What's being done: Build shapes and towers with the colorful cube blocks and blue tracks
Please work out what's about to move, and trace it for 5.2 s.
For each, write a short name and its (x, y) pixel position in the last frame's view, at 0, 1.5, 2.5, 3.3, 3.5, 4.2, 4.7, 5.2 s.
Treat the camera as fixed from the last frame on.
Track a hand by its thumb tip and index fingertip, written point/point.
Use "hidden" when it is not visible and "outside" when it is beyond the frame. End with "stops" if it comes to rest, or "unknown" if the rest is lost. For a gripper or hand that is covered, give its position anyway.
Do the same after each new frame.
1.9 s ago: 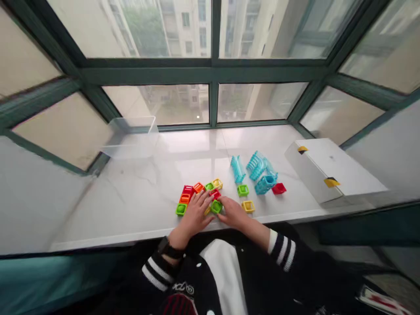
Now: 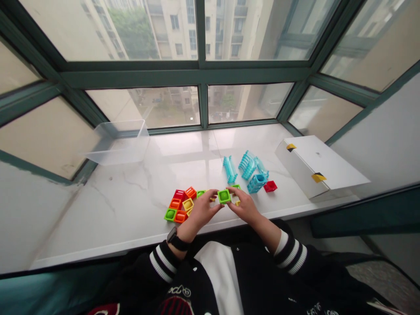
green cube block: (224, 197) (236, 186) stops
left hand: (222, 205)/(220, 193) (233, 194)/(234, 184) (233, 194)/(234, 184) (173, 201)/(172, 196) (171, 206)/(171, 200) (194, 205)/(192, 194) (203, 205)/(203, 195) (205, 206)/(204, 197)
right hand: (228, 202)/(225, 189) (244, 197)/(237, 188) (243, 196)/(238, 188) (249, 195)/(246, 187) (249, 194)/(244, 187) (213, 208)/(208, 194) (212, 207)/(209, 191) (212, 208)/(209, 190)

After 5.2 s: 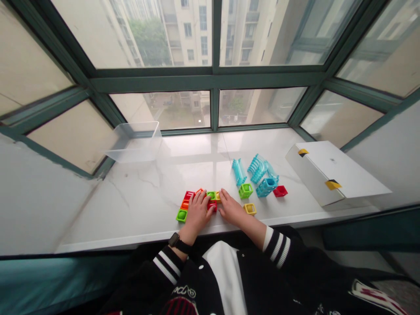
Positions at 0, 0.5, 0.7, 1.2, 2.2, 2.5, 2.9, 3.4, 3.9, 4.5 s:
red cube block: (213, 207) (213, 207) (213, 207) (212, 206) (214, 207) (214, 208) (219, 207) (222, 205) (229, 197) (227, 199)
left hand: (213, 206)/(212, 198) (208, 200)/(209, 193) (194, 197)/(197, 192) (197, 203)/(203, 195) (215, 215)/(212, 198) (215, 216)/(213, 197) (215, 218)/(213, 197) (213, 213)/(213, 203) stops
right hand: (220, 209)/(218, 191) (219, 208)/(214, 197) (219, 208)/(211, 201) (216, 210)/(210, 206) (221, 213)/(217, 212) (219, 213)/(216, 211) (224, 209)/(221, 211) (227, 209)/(224, 210) (232, 200)/(233, 197) (227, 205)/(229, 194)

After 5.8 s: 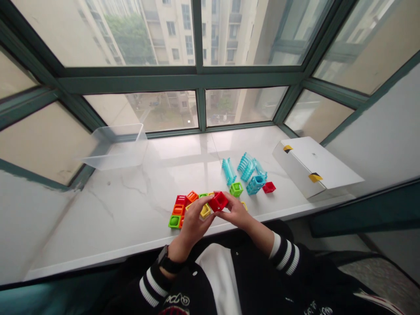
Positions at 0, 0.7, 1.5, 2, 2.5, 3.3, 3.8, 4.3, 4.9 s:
red cube block: (219, 202) (287, 184) (273, 184) stops
left hand: (215, 213)/(212, 198) (205, 206)/(205, 200) (205, 206)/(206, 201) (205, 206)/(205, 201) (205, 206)/(206, 201) (204, 206)/(205, 201) (205, 206)/(205, 201) (204, 206)/(205, 198) (201, 203)/(203, 195)
right hand: (215, 214)/(214, 193) (278, 191)/(284, 180) (266, 188)/(271, 181) (266, 189)/(270, 182) (266, 189)/(269, 182) (265, 188)/(268, 184) (264, 189)/(269, 184) (275, 191)/(281, 181) (236, 198)/(231, 194)

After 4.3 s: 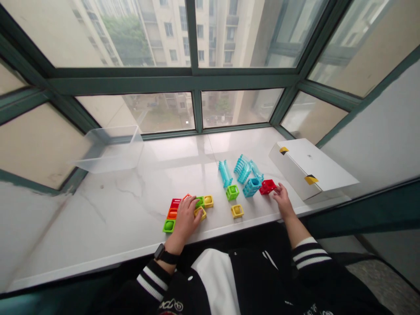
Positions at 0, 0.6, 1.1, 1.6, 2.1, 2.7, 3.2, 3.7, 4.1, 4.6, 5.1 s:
orange cube block: hidden hidden hidden (182, 227) (182, 227) (191, 228) (192, 230) (195, 210) (198, 212) (214, 210) (249, 204)
green cube block: (169, 226) (169, 226) (169, 226) (169, 226) (173, 227) (181, 230) stops
left hand: (200, 210)/(200, 201) (196, 207)/(199, 198) (194, 207)/(199, 202) (169, 204)/(172, 196) (179, 229)/(181, 216) (186, 233)/(191, 218) (183, 231)/(189, 216) (192, 226)/(187, 207) (199, 220)/(196, 206) (216, 220)/(210, 207) (200, 214)/(203, 206)
right hand: (271, 194)/(277, 184) (232, 202)/(227, 198) (204, 224)/(200, 216) (204, 223)/(200, 215) (199, 224)/(192, 218) (197, 230)/(195, 229) (200, 229)/(197, 228) (201, 210)/(203, 208) (203, 215)/(203, 202) (213, 222)/(211, 201) (246, 213)/(248, 195)

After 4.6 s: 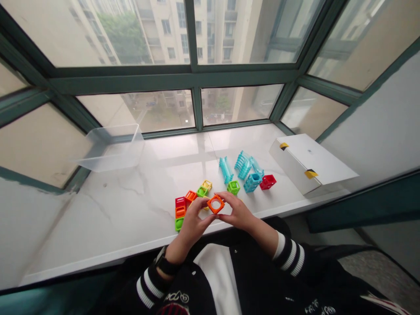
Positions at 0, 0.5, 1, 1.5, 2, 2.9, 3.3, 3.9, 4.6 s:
orange cube block: (216, 204) (250, 199) (258, 199) stops
green cube block: (179, 225) (179, 225) (179, 225) (179, 225) (179, 225) (179, 225) (179, 225) (179, 225) (189, 223)
left hand: (218, 214)/(212, 202) (202, 208)/(205, 201) (185, 208)/(189, 205) (185, 209)/(190, 205) (184, 209)/(189, 206) (181, 209)/(185, 206) (171, 208)/(173, 203) (178, 211)/(178, 215) (184, 212)/(184, 217)
right hand: (215, 216)/(213, 196) (247, 207)/(249, 190) (255, 205)/(258, 192) (254, 207)/(256, 194) (255, 206)/(259, 191) (254, 180)/(254, 176) (255, 180)/(253, 175) (201, 212)/(196, 208) (192, 221)/(192, 211)

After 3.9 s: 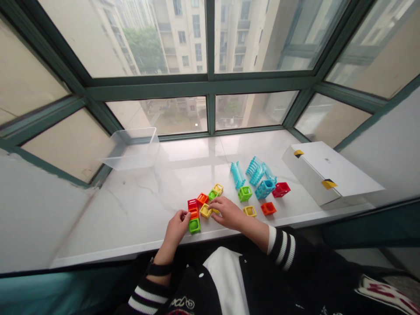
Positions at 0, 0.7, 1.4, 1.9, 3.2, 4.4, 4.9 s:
orange cube block: (194, 214) (197, 215) (193, 215) (189, 216) (204, 202) (248, 205) (281, 204)
green cube block: (194, 226) (200, 225) (201, 225) (199, 222) (204, 217) stops
left hand: (190, 213)/(188, 216) (195, 213)/(194, 219) (191, 213)/(190, 215) (186, 215)/(191, 208) (200, 205)/(198, 200) (238, 218)/(235, 200) (238, 216)/(240, 208)
right hand: (212, 215)/(207, 211) (202, 223)/(203, 213) (199, 226)/(195, 209) (201, 227)/(194, 209) (205, 215)/(205, 195) (240, 214)/(244, 195) (275, 209)/(279, 197)

